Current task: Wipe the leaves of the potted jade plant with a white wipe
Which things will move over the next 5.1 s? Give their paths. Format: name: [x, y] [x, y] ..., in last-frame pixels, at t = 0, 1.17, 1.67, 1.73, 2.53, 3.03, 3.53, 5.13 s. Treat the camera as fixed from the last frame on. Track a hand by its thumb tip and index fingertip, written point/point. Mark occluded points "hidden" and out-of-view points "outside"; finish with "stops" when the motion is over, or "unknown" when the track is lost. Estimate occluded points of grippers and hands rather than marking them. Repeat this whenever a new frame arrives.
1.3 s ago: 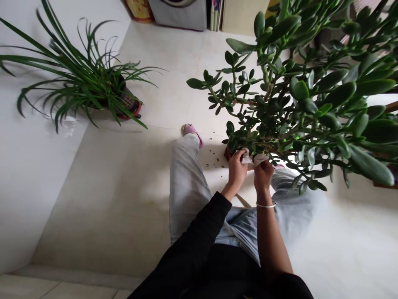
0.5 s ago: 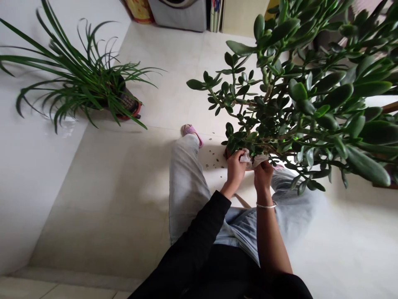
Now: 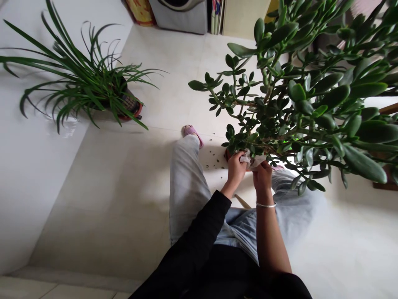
crumpled white wipe: [244, 159] [238, 156] [241, 157] [241, 157] [241, 155] [241, 156] [240, 162] [226, 166]
crumpled white wipe: [258, 161] [263, 156] [261, 151] [261, 151] [263, 153] [263, 154] hidden hidden
left hand: [244, 160]/[249, 153] [240, 158]/[241, 149] [241, 160]/[244, 150] [241, 160]/[245, 150] [239, 160]/[243, 151] [240, 161]/[244, 151] [243, 163]/[245, 156] [230, 167]/[232, 162]
right hand: [252, 161]/[254, 158] [259, 155]/[258, 152] [258, 155]/[260, 150] [257, 155]/[260, 149] [261, 152]/[260, 150] [262, 153]/[261, 149] [253, 159]/[257, 155] [248, 163]/[247, 164]

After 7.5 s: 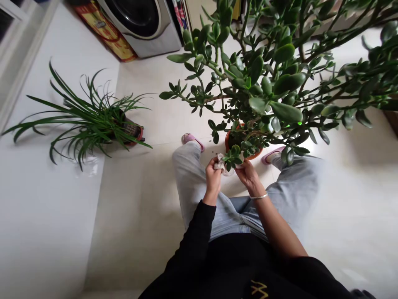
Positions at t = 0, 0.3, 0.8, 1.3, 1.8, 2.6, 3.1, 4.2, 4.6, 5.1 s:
crumpled white wipe: [220, 163] [221, 164] [220, 165] [222, 165] [229, 165] [226, 166] [226, 164] [225, 165] stops
crumpled white wipe: [239, 164] [237, 169] [246, 161] [237, 169] [239, 168] [243, 167] [241, 175] [251, 169] [248, 163] [247, 160]
left hand: [223, 168]/[222, 158] [224, 170]/[224, 159] [222, 166]/[222, 159] [224, 166]/[224, 162] [231, 165]/[231, 160] [228, 166]/[228, 158] [231, 163]/[230, 161] [227, 163]/[227, 161] [228, 165]/[227, 164] [227, 167]/[229, 164]
right hand: [235, 161]/[239, 156] [238, 159]/[240, 158] [245, 152]/[245, 156] [234, 164]/[234, 163] [234, 164]/[236, 167] [236, 164]/[237, 166] [240, 171]/[239, 174] [248, 165]/[245, 166] [245, 163]/[244, 158] [245, 161]/[246, 164]

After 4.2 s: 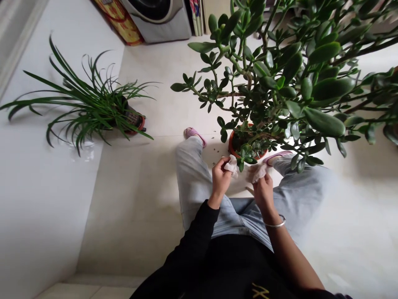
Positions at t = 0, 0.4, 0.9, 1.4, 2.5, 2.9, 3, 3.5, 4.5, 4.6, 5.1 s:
crumpled white wipe: [258, 172] [256, 166] [255, 162] [253, 164] [247, 163] [250, 160] [257, 158] [252, 167] [257, 168] [256, 167] [267, 175]
left hand: [234, 164]/[234, 162] [235, 166]/[234, 165] [233, 168]/[235, 165] [233, 169]/[237, 166] [229, 172]/[237, 165] [230, 170]/[235, 165] [231, 167]/[235, 163] [233, 168]/[236, 163] [239, 172]/[241, 168] [239, 171]/[241, 167] [235, 166]/[233, 165]
right hand: [255, 168]/[252, 168] [253, 166]/[251, 160] [253, 164]/[253, 167] [251, 163]/[249, 164] [245, 167]/[245, 166] [251, 161]/[250, 168] [258, 160]/[254, 165] [251, 168]/[253, 167] [253, 169]/[253, 168] [254, 169]/[253, 171] [260, 176]/[261, 182]

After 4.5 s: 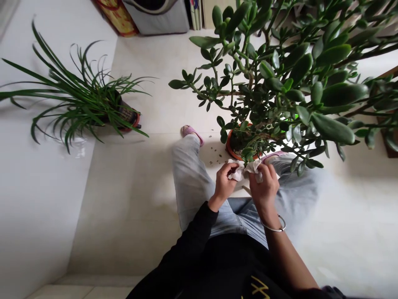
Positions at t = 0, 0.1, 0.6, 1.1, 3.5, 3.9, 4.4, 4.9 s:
crumpled white wipe: [236, 170] [234, 170] [230, 167] [226, 169] [235, 157] [236, 152] [244, 152] [245, 154]
crumpled white wipe: [256, 169] [255, 169] [266, 176] [231, 156] hidden [234, 167] stops
left hand: [238, 173]/[240, 169] [238, 173]/[240, 169] [233, 167]/[232, 166] [232, 167]/[231, 164] [231, 160]/[238, 157] [239, 155]/[241, 147] [235, 159]/[252, 154] [242, 159]/[252, 151]
right hand: [252, 170]/[252, 170] [253, 170]/[252, 173] [258, 177]/[259, 183] [235, 156]/[234, 155] [243, 157]/[241, 155] [245, 158]/[246, 159] [246, 156]/[244, 155] [245, 157]/[244, 156]

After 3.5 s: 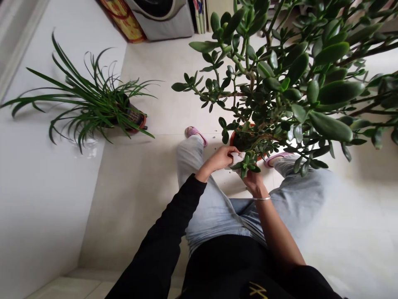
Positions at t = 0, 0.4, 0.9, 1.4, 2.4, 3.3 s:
crumpled white wipe: [237, 157] [238, 153] [246, 152] [247, 154] [246, 152] [228, 149]
left hand: [233, 160]/[241, 157] [242, 156]/[244, 148] [238, 159]/[255, 154] [244, 159]/[255, 152] [245, 159]/[251, 152] [232, 148]/[232, 148]

